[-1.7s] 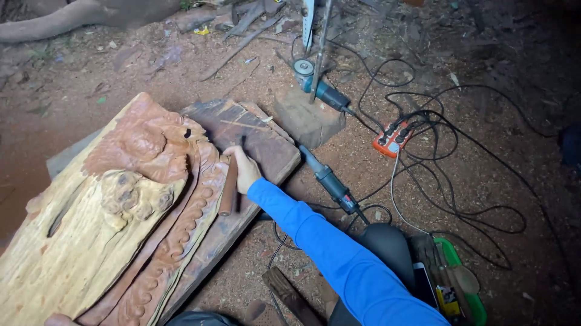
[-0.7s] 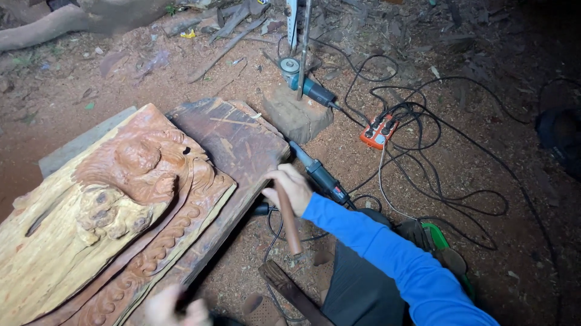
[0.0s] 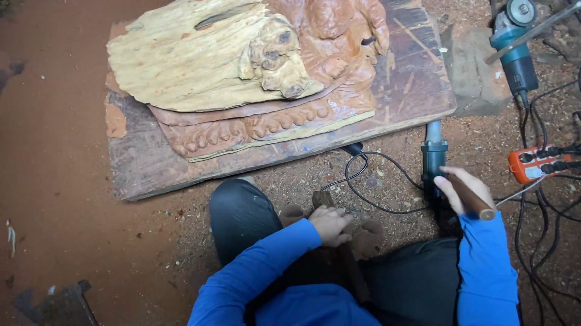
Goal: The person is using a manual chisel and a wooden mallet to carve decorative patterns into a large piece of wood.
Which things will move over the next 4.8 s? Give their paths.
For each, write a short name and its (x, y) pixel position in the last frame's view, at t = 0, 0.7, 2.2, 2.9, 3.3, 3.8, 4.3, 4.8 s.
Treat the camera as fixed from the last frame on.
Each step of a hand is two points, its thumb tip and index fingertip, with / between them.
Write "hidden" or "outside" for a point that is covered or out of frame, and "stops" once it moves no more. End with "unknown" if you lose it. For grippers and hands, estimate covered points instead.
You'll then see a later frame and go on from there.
wood-handled chisel: (465, 193) (373, 226) (267, 179) (264, 177) (253, 180) (280, 169) (233, 181) (353, 238)
wooden mallet: (341, 246) (341, 246) (286, 253) (278, 278) (281, 289) (297, 237) (319, 246) (410, 240)
left hand: (350, 239)/(348, 221) (372, 228)/(386, 214) (277, 154)/(271, 147) (274, 149)/(268, 146) (269, 157)/(262, 150) (287, 148)/(284, 142) (248, 156)/(253, 152) (369, 228)/(361, 230)
right hand: (438, 173)/(439, 164) (372, 219)/(372, 206) (312, 274)/(313, 239) (310, 284)/(309, 252) (314, 295)/(308, 270) (324, 252)/(322, 227) (334, 283)/(329, 247) (388, 276)/(380, 255)

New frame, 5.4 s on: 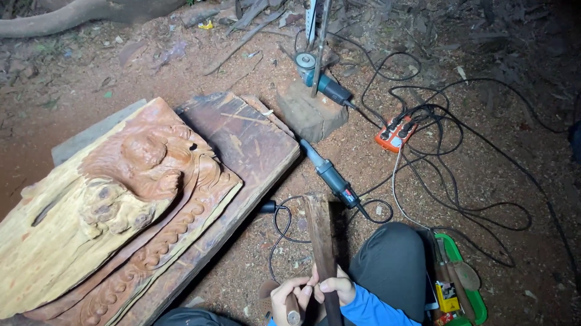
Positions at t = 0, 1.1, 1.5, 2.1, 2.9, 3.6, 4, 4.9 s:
wood-handled chisel: (291, 307) outside (276, 280) (293, 265) (265, 203) (252, 218) (245, 225) (244, 229)
wooden mallet: (324, 258) (335, 256) (314, 272) (311, 243) (356, 199) (345, 212) (365, 220) (343, 221)
left hand: (308, 288)/(307, 281) outside (284, 282)/(273, 276) (292, 270)/(289, 262) (282, 196)/(274, 195) (260, 202)/(258, 208) (254, 212)/(253, 217) (256, 219)/(254, 221)
right hand: (325, 287)/(316, 280) (340, 308)/(324, 294) outside/(310, 322) (318, 298)/(305, 294) (344, 222)/(338, 216) (314, 243)/(325, 235) (317, 242)/(328, 239) (313, 248)/(323, 238)

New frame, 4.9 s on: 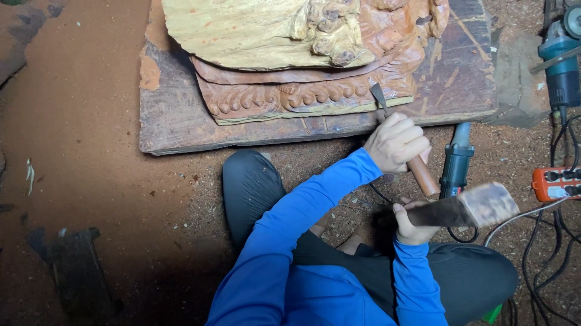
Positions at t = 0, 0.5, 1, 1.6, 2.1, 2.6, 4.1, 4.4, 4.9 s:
wood-handled chisel: (405, 145) (403, 148) (401, 144) (404, 140) (404, 139) (405, 136) (409, 126) (407, 128) (373, 147)
wooden mallet: (451, 212) (449, 209) (443, 205) (450, 216) (445, 212) (450, 219) (428, 189) (426, 190) (446, 195)
left hand: (434, 150)/(419, 146) (428, 154)/(414, 147) (425, 156)/(412, 144) (434, 143)/(420, 139) (434, 144)/(419, 139) (433, 139)/(420, 136) (431, 127)/(423, 126) (429, 128)/(421, 125) (405, 144)/(388, 145)
right hand: (395, 202)/(414, 205) (389, 201)/(399, 210) (384, 200)/(393, 208) (390, 199)/(398, 206) (385, 199)/(392, 208) (387, 199)/(395, 209) (381, 201)/(389, 207) (381, 202)/(387, 204) (395, 212)/(401, 207)

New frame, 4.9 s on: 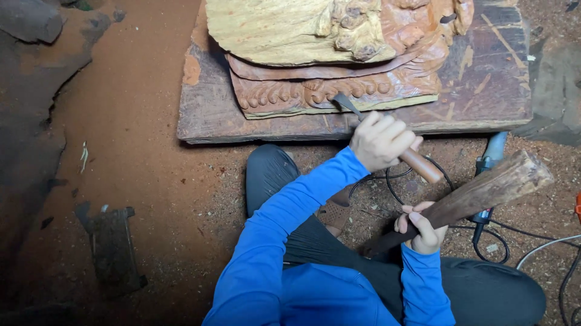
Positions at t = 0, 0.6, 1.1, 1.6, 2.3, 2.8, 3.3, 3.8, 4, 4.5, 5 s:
wood-handled chisel: (389, 141) (377, 114) (370, 102) (389, 92) (374, 78) (384, 81) (381, 75) (372, 114) (364, 108) (361, 101) (366, 100)
wooden mallet: (468, 201) (480, 173) (460, 166) (516, 173) (516, 165) (508, 113) (514, 98) (499, 139) (500, 142) (510, 136) (510, 140)
left hand: (421, 139)/(405, 141) (389, 109)/(391, 105) (388, 94)/(377, 97) (421, 88)/(406, 80) (398, 64)/(385, 54) (399, 71)/(390, 65) (396, 66)/(389, 58) (394, 108)/(388, 107) (388, 100)/(378, 102) (390, 90)/(373, 93) (390, 91)/(378, 91)
right hand: (413, 215)/(419, 211) (414, 187)/(426, 192) (413, 187)/(423, 188) (456, 201)/(465, 190) (477, 164)/(488, 144) (470, 144)/(484, 119) (479, 138)/(504, 119) (450, 168)/(465, 154) (451, 174)/(469, 157) (467, 161)/(475, 138) (465, 150)/(487, 135)

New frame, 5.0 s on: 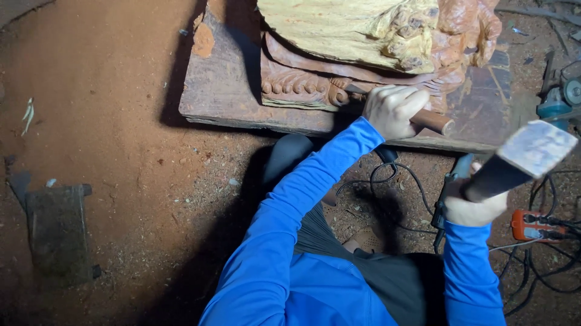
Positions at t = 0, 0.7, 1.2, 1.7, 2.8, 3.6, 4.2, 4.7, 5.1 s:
wood-handled chisel: (401, 110) (404, 137) (393, 147) (370, 210) (366, 213) (365, 208) (369, 207) (413, 151) (411, 141)
wooden mallet: (508, 169) (460, 200) (429, 195) (428, 231) (407, 228) (406, 228) (409, 229) (456, 215) (471, 197)
left hand: (427, 106)/(418, 103) (448, 154)/(436, 143) (423, 167)/(418, 150) (380, 229)/(378, 215) (373, 231)/(374, 219) (372, 219)/(380, 210) (378, 220)/(380, 209) (436, 170)/(445, 154) (437, 157)/(440, 141)
right hand: (466, 172)/(489, 161) (412, 198)/(424, 201) (394, 199)/(411, 196) (436, 215)/(431, 216) (418, 208)/(412, 208) (415, 209)/(409, 209) (419, 210)/(411, 208) (429, 214)/(438, 205) (431, 203)/(439, 198)

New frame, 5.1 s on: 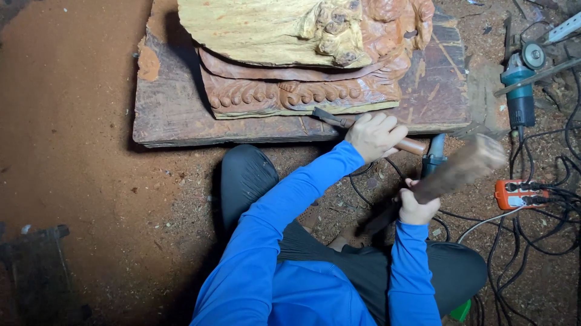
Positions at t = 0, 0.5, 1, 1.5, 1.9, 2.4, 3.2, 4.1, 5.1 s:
wood-handled chisel: (372, 133) (370, 129) (367, 129) (363, 132) (354, 132) (352, 187) (361, 211) (368, 213) (363, 209)
wooden mallet: (443, 178) (426, 171) (424, 172) (424, 174) (403, 172) (402, 193) (445, 209) (444, 206) (412, 198)
left hand: (400, 145)/(398, 130) (406, 139)/(394, 127) (398, 137)/(392, 128) (396, 140)/(388, 128) (382, 144)/(380, 132) (379, 202)/(377, 193) (384, 232)/(369, 215) (391, 232)/(376, 224) (384, 226)/(370, 220)
right hand: (406, 190)/(413, 184) (395, 184)/(404, 173) (392, 187)/(395, 176) (396, 187)/(406, 177) (379, 189)/(390, 177) (397, 184)/(395, 186) (437, 202)/(435, 201) (442, 205)/(432, 199) (420, 186)/(408, 183)

